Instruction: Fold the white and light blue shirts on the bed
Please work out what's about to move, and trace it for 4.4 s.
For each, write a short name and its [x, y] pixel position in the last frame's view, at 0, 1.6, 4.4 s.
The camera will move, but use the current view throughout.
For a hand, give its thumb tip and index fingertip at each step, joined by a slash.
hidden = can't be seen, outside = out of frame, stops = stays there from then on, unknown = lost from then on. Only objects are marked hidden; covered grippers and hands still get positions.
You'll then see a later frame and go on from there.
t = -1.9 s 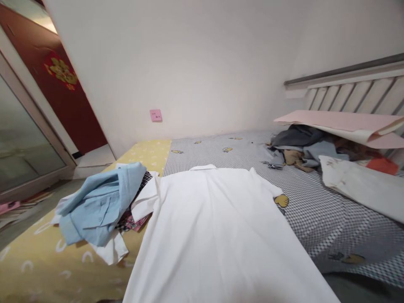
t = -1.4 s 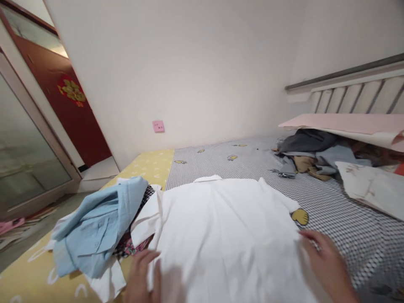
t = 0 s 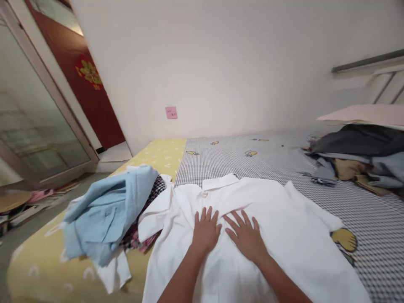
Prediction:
white collared shirt: [243, 248] [246, 219] hidden
left hand: [219, 225]/[217, 212] [211, 175]/[206, 178] unknown
right hand: [228, 229]/[224, 217] [228, 235]/[224, 218] [264, 263]/[257, 255]

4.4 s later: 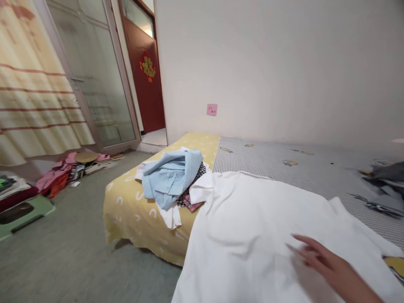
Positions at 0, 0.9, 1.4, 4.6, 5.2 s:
white collared shirt: hidden [296, 244] [326, 296] [285, 220] [297, 232]
right hand: [300, 244]/[291, 238] [263, 185]/[261, 187] [271, 277]/[266, 276] [231, 174]/[231, 171] [259, 204]/[253, 197]

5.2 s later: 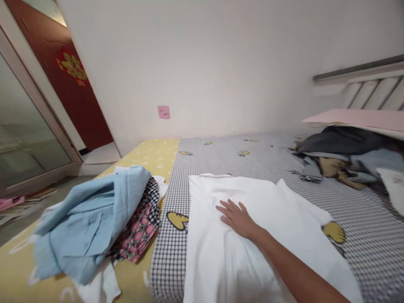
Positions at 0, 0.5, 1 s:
white collared shirt: [262, 240] outside outside
right hand: [223, 218]/[216, 209] outside outside

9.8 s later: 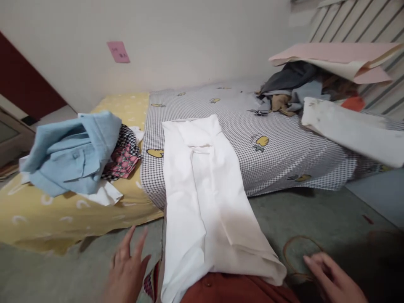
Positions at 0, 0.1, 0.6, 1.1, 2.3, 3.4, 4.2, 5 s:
white collared shirt: [208, 202] [208, 202] [207, 197] [201, 173] [199, 169] [201, 179] [202, 175] [202, 175]
left hand: [144, 248]/[147, 231] [151, 259]/[156, 236] [172, 249]/[176, 258] [176, 194]/[177, 198] [162, 203]/[166, 202] [168, 194]/[159, 191] [158, 185]/[152, 186] [143, 196]/[160, 184]

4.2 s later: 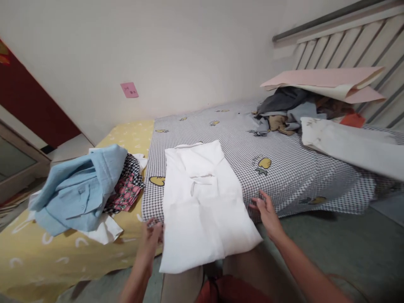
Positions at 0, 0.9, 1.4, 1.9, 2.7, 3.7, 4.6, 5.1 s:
white collared shirt: [203, 209] [203, 209] [199, 192] [197, 159] [194, 164] [195, 165] [199, 167] [239, 161]
left hand: [158, 220]/[153, 219] [143, 233]/[161, 219] [170, 224]/[179, 220] [170, 150]/[176, 158] [158, 162]/[155, 159] [174, 161]/[173, 157] [213, 170]/[216, 168] [231, 162]/[224, 158]
right hand: [258, 197]/[258, 191] [263, 212]/[249, 203] [233, 212]/[226, 214] [216, 146]/[213, 152] [217, 143]/[215, 133] [224, 145]/[224, 145] [212, 173]/[204, 169] unknown

